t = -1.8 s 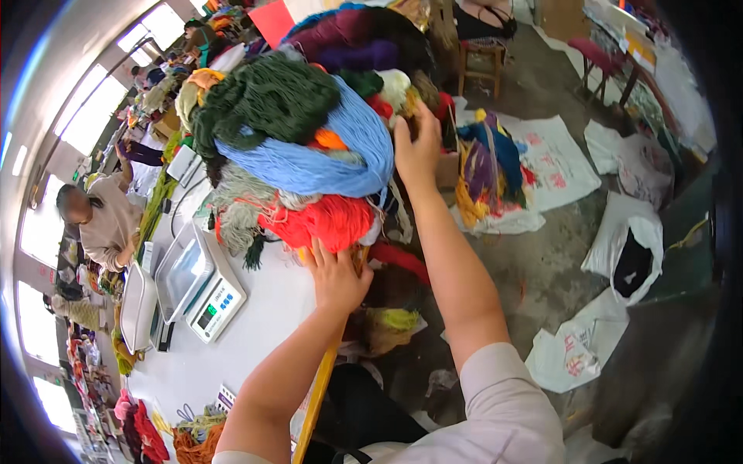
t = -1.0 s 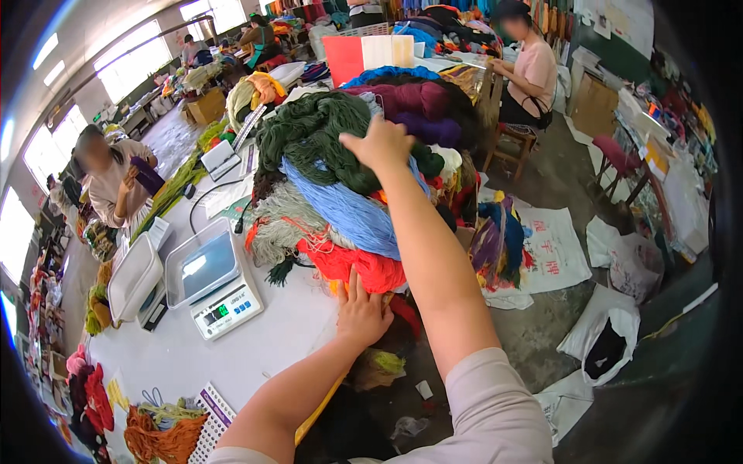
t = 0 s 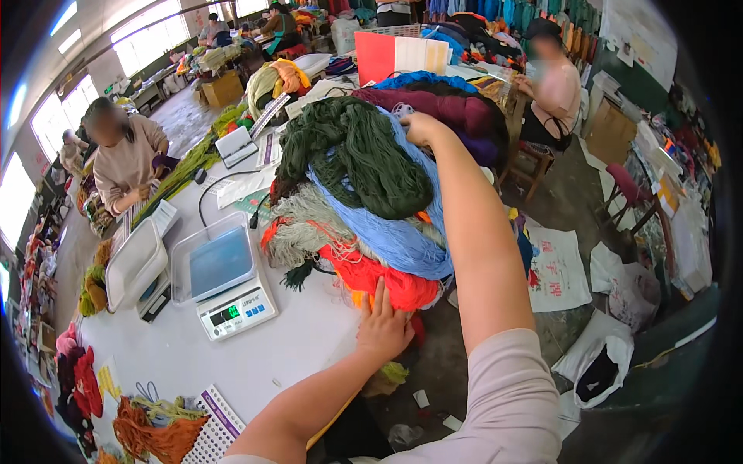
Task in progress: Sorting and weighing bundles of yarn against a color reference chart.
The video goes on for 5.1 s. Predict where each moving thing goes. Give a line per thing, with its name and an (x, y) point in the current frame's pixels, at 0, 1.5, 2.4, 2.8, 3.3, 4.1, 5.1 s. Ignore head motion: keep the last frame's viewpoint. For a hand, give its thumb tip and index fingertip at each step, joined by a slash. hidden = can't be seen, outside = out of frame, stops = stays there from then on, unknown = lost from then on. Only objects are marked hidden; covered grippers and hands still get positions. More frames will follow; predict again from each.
pale lavender yarn hank: (402, 114) (595, 349) outside (373, 463) (369, 380) (361, 390) outside
scissors with red and yellow handles: hidden (413, 169) (413, 169) (413, 169) (408, 133) (554, 273) outside
left hand: (409, 322)/(403, 305) (318, 378)/(339, 312) outside (396, 442)/(405, 430) (370, 393)/(371, 380) (366, 383)/(375, 377) outside

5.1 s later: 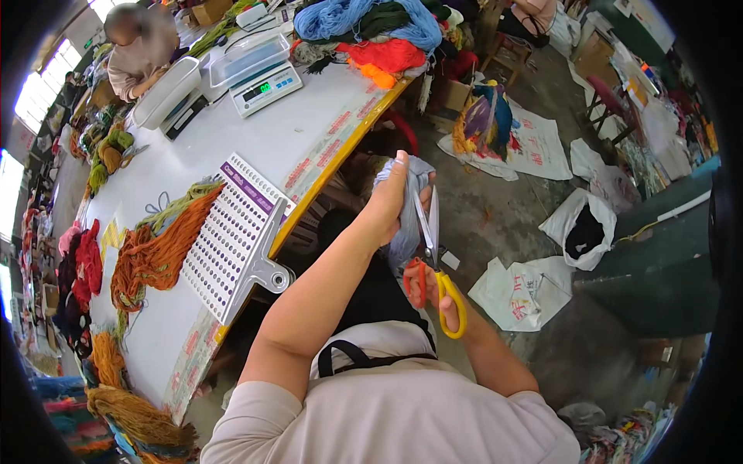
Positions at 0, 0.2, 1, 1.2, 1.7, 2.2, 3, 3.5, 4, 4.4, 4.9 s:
pale lavender yarn hank: (405, 209) (405, 210) (483, 174) (514, 110) (446, 210) (409, 226) (397, 222) (446, 212) (480, 177) (442, 215) (413, 241)
scissors with red and yellow handles: (433, 264) (431, 254) (567, 115) (637, 65) (565, 119) (451, 290) (436, 261) (497, 232) (583, 96) (535, 143) (446, 306)
left hand: (397, 151)/(432, 177) (410, 162)/(433, 188) (463, 52)/(514, 93) (441, 103)/(508, 130) (442, 234)/(476, 231) (420, 163)/(437, 193) (417, 173)/(427, 208) (435, 150)/(476, 172) (420, 148)/(499, 200) (420, 239)/(439, 250) (405, 178)/(436, 205)
right hand: (450, 302)/(409, 271) (454, 281)/(406, 259) (532, 125)/(516, 100) (612, 21)/(582, 3) (548, 116)/(552, 127) (462, 312)/(427, 291) (455, 257)/(408, 272) (460, 225)/(481, 204) (552, 49)/(520, 40) (521, 136)/(514, 141) (467, 316)/(421, 314)

